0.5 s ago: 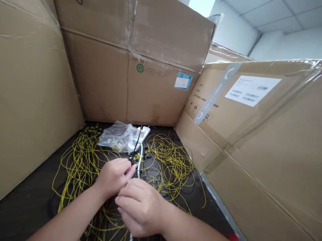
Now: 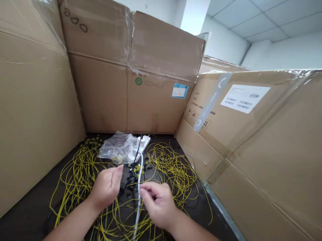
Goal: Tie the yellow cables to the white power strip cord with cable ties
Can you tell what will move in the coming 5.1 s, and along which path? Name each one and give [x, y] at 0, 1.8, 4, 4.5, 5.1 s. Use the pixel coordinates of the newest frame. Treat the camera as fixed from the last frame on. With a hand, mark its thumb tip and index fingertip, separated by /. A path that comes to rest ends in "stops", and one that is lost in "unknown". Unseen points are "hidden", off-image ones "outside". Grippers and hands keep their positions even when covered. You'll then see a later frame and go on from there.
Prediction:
thin yellow cable: [137, 185] [178, 132] hidden [159, 168] [145, 158]
left hand: [121, 169]/[117, 184] [124, 170]/[113, 190] unknown
right hand: [143, 192]/[139, 190] [183, 110]/[177, 113] unknown

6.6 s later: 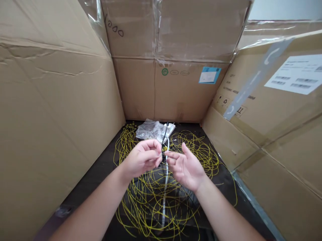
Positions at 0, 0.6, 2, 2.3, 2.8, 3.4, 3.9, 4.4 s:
thin yellow cable: [164, 153] [171, 156] [167, 157] [167, 158] [174, 158] [177, 158] [172, 161] [171, 158]
left hand: [161, 154]/[159, 153] [172, 150]/[174, 151] [169, 152]/[168, 158] [170, 154]/[169, 159] [174, 163]/[173, 168] [174, 163]/[174, 167] [173, 158]/[174, 165] [172, 157]/[173, 163]
right hand: [180, 145]/[168, 154] [168, 155]/[170, 168] [167, 157]/[168, 168] [166, 159]/[167, 170] [175, 149]/[175, 157] [179, 148]/[176, 151] [170, 153]/[168, 160] [171, 151]/[167, 155]

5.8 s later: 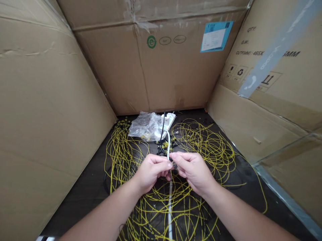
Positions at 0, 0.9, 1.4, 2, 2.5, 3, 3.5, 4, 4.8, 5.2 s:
left hand: [173, 166]/[170, 175] [173, 162]/[175, 167] [173, 160]/[174, 168] [170, 158]/[171, 163] [170, 159]/[170, 164] [172, 160]/[172, 166] [171, 158]/[171, 165] [177, 168]/[176, 165] [173, 161]/[172, 170] [171, 161]/[168, 169]
right hand: [172, 155]/[171, 166] [172, 156]/[173, 168] [172, 156]/[170, 165] [171, 156]/[167, 156] [173, 155]/[172, 164] [172, 156]/[172, 167] [172, 156]/[173, 165] [173, 155]/[173, 165] [173, 156]/[175, 166] [173, 158]/[175, 168]

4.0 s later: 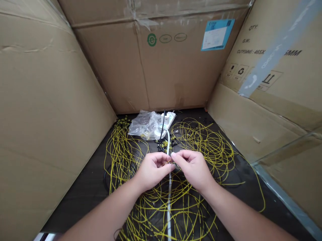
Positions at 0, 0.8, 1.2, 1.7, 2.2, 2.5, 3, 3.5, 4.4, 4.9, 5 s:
thin yellow cable: [171, 161] [171, 158] [169, 158] [170, 156] [169, 149] [167, 149] [166, 149] [163, 148] [151, 142] [137, 140] [136, 140]
thin black tie wire: hidden hidden [153, 185] [150, 185] [144, 183] [142, 182] [141, 183] [137, 184] [127, 186] [121, 191] [121, 189]
left hand: [176, 166]/[175, 163] [173, 160]/[172, 169] [170, 159]/[167, 167] [167, 156]/[167, 161] [160, 149]/[160, 152] [157, 148]/[158, 150] [156, 147]/[156, 148] [152, 145]/[152, 146] [141, 140]/[143, 141] [133, 137]/[134, 139] [133, 137]/[134, 139]
right hand: [172, 154]/[172, 163] [172, 154]/[174, 165] [172, 156]/[174, 167] [174, 152]/[172, 160] [177, 148]/[174, 155] [176, 149]/[174, 157] [175, 151]/[174, 159] [173, 152]/[173, 160] [162, 148]/[158, 147] [158, 146]/[159, 148] [159, 149]/[160, 150]

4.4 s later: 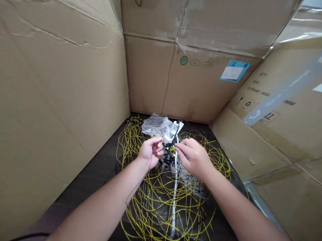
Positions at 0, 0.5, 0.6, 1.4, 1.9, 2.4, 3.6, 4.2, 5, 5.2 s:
thin yellow cable: [169, 143] [157, 138] [157, 138] [172, 149] [179, 156] [179, 155] [181, 160] stops
thin black tie wire: [144, 175] [138, 178] [138, 177] [139, 190] [145, 194] hidden hidden hidden hidden hidden
left hand: [161, 139]/[162, 140] [154, 134]/[155, 136] [155, 134]/[155, 136] [172, 148]/[172, 151] [179, 156]/[178, 162] [179, 155]/[179, 162] [182, 160]/[181, 167] stops
right hand: [178, 150]/[173, 148] [169, 148]/[169, 150] [169, 151]/[169, 152] [184, 158]/[184, 157] [189, 163]/[186, 155] [187, 158]/[183, 155] [185, 160]/[185, 164] [184, 159]/[184, 164] [189, 159]/[184, 156] [189, 159]/[184, 154]

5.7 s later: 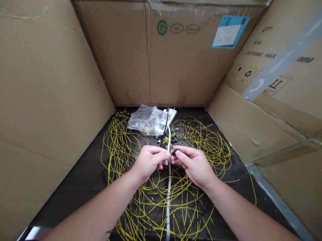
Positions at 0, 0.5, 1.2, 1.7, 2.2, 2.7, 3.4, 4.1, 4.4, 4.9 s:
left hand: [170, 154]/[171, 162] [169, 156]/[171, 163] [171, 157]/[174, 164] [172, 155]/[170, 164] [170, 155]/[169, 160] [173, 153]/[170, 159] [173, 156]/[171, 162] [174, 154]/[170, 156] [175, 154]/[167, 156] [176, 155]/[166, 156]

